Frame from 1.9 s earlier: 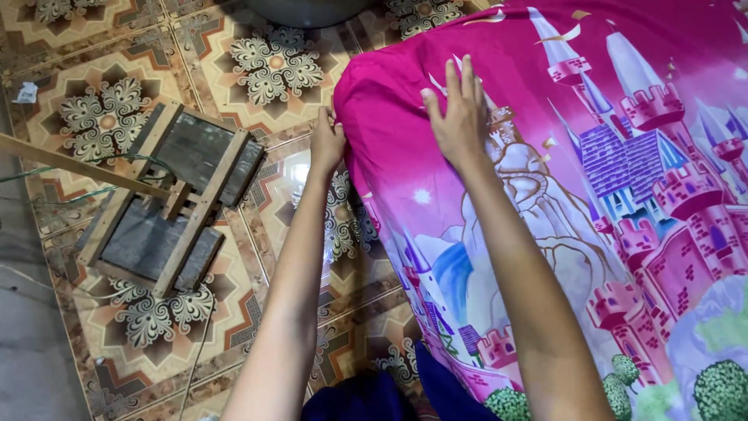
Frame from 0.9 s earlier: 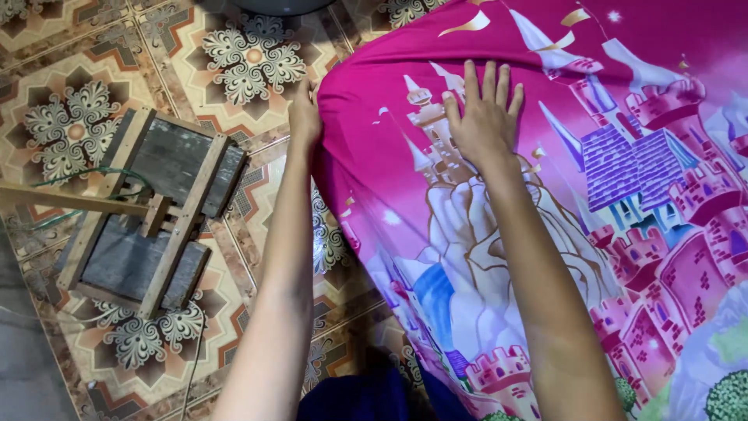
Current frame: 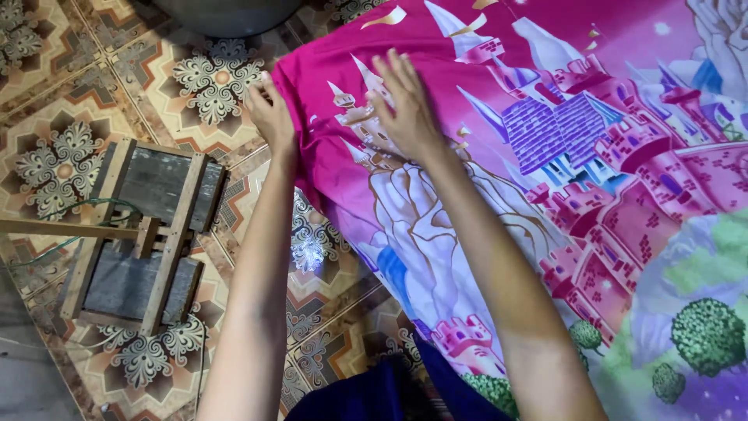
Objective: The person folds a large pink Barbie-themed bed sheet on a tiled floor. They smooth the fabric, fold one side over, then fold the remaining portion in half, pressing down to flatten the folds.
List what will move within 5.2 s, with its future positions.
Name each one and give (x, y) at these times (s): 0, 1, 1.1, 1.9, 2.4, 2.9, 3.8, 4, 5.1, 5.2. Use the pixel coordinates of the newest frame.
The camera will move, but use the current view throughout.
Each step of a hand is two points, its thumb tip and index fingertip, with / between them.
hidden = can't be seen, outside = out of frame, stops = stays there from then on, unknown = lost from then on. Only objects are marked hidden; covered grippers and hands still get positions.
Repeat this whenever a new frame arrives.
pink Barbie castle bed sheet: (549, 187) (601, 217) (602, 224) (590, 234) (597, 190) (606, 165) (614, 157) (631, 159) (635, 110) (638, 102)
left hand: (263, 78)/(274, 89) (268, 100)/(267, 87) (269, 98)/(265, 83) (254, 45)/(255, 35) (383, 38)/(372, 12) outside outside outside outside outside
right hand: (369, 91)/(374, 55) (463, 105)/(470, 84) (461, 104)/(469, 83) (483, 77)/(503, 56) (475, 67)/(497, 41) (515, 27)/outside (562, 10)/outside (577, 28)/(622, 11) (602, 6)/outside (604, 9)/outside

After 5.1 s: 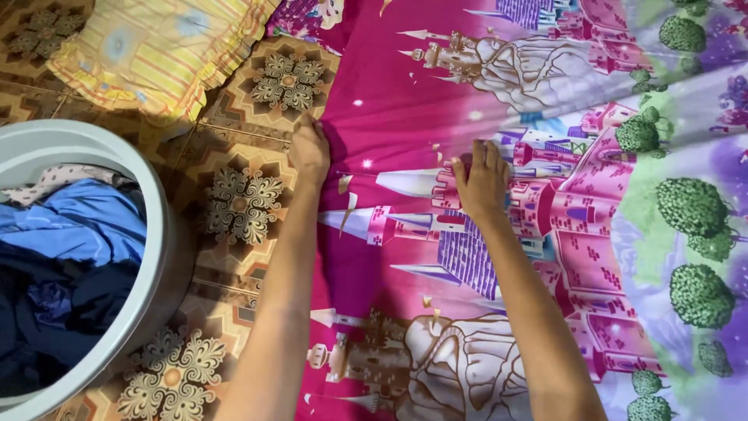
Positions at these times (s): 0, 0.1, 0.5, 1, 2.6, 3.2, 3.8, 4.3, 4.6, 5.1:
pink Barbie castle bed sheet: (532, 210) (533, 214) (546, 224) (531, 229) (545, 249) (533, 234) (495, 193) (473, 160) (484, 173) (478, 162)
left hand: (319, 125)/(317, 126) (303, 104)/(306, 104) (309, 130)/(297, 118) (387, 133)/(377, 108) (336, 162)/(328, 168) (272, 130)/(266, 125) (335, 114)/(325, 123) (330, 58)/(333, 67) (340, 64)/(335, 78) (321, 70)/(303, 65)
right hand: (451, 160)/(474, 139) (454, 163)/(477, 138) (460, 171)/(484, 150) (457, 168)/(482, 146) (468, 161)/(492, 145) (451, 149)/(480, 128) (404, 115)/(420, 108) (380, 96)/(404, 81) (381, 98)/(404, 82) (386, 94)/(409, 79)

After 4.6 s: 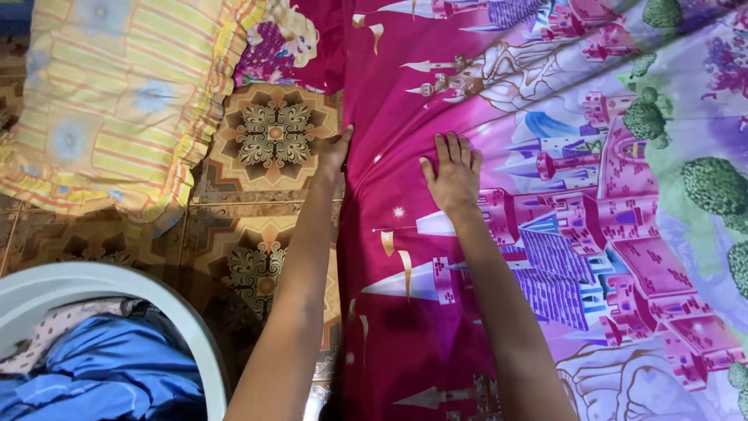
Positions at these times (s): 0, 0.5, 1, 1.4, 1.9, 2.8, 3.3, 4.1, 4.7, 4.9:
pink Barbie castle bed sheet: (543, 210) (547, 209) (549, 206) (562, 204) (548, 211) (560, 220) (536, 226) (517, 239) (517, 203) (512, 181)
left hand: (354, 124)/(343, 134) (342, 139)/(315, 134) (386, 126)/(360, 116) (365, 132)/(357, 114) (390, 145)/(365, 143) (413, 161)/(397, 132) (407, 169)/(390, 135) (392, 172)/(383, 136) (370, 171)/(368, 143) (364, 164)/(365, 140)
right hand: (421, 159)/(438, 136) (426, 154)/(445, 132) (427, 154)/(444, 133) (419, 170)/(413, 147) (467, 143)/(500, 129) (424, 157)/(449, 136) (421, 156)/(444, 135) (411, 152)/(431, 131) (412, 148)/(437, 126) (414, 134)/(437, 117)

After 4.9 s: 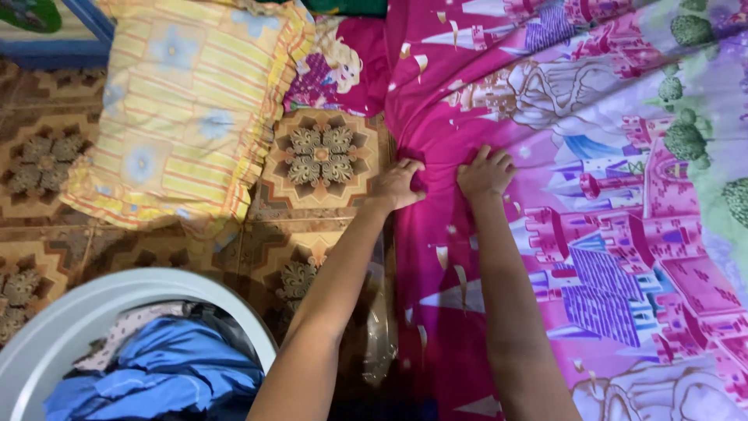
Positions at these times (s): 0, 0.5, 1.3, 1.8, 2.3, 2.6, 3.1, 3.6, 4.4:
pink Barbie castle bed sheet: (567, 210) (555, 135) (550, 97) (564, 70) (586, 41) (615, 15) outside outside outside
left hand: (422, 193)/(421, 170) (415, 88)/(417, 69) (431, 65)/(420, 44) (432, 63)/(421, 41) (437, 62)/(427, 40) (434, 41)/(414, 46) (404, 11)/(407, 27) outside outside
right hand: (468, 165)/(489, 149) (460, 76)/(481, 59) (456, 71)/(475, 52) (457, 72)/(476, 52) (464, 62)/(483, 42) (473, 55)/(490, 37) (484, 6)/outside outside outside

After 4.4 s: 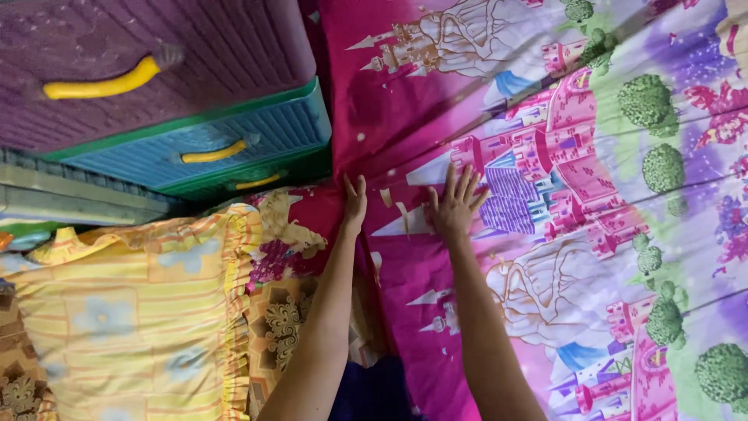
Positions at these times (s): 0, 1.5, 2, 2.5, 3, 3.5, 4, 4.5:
pink Barbie castle bed sheet: (549, 210) (548, 104) (526, 97) (510, 87) (503, 63) (504, 58) (497, 35) (496, 3)
left hand: (363, 175)/(345, 179) (373, 82)/(351, 58) (364, 84)/(346, 65) (361, 85)/(347, 63) (358, 24)/(331, 16) (360, 21)/(329, 6) (358, 15)/outside outside
right hand: (429, 188)/(453, 164) (447, 84)/(465, 58) (446, 82)/(468, 62) (438, 44)/(453, 14) (433, 43)/(449, 17) (447, 13)/outside outside (443, 3)/outside

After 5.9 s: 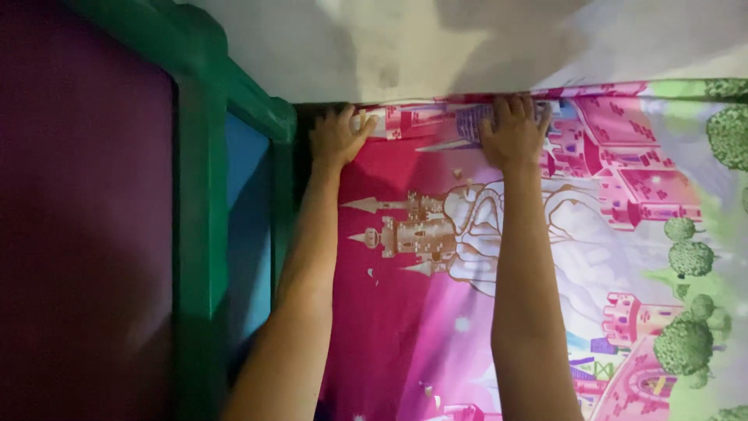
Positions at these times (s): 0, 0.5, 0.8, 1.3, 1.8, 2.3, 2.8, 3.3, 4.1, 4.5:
pink Barbie castle bed sheet: (532, 251) (525, 246) (515, 249) (509, 253) (527, 260) (557, 286) (576, 312) (626, 393) outside outside
left hand: (375, 123)/(353, 116) (364, 114)/(350, 134) (336, 113)/(334, 119) (386, 144)/(363, 119) (383, 139)/(359, 120) (375, 137)/(355, 116) (375, 139)/(355, 120) (567, 241)/(578, 207) (566, 251)/(588, 222) (656, 411)/(697, 388)
right hand: (485, 123)/(494, 103) (479, 112)/(499, 120) (489, 103)/(503, 119) (490, 104)/(501, 118) (498, 102)/(510, 114) (523, 131)/(531, 120) (544, 195)/(585, 174) (615, 265)/(659, 247) (661, 399)/(722, 409) outside

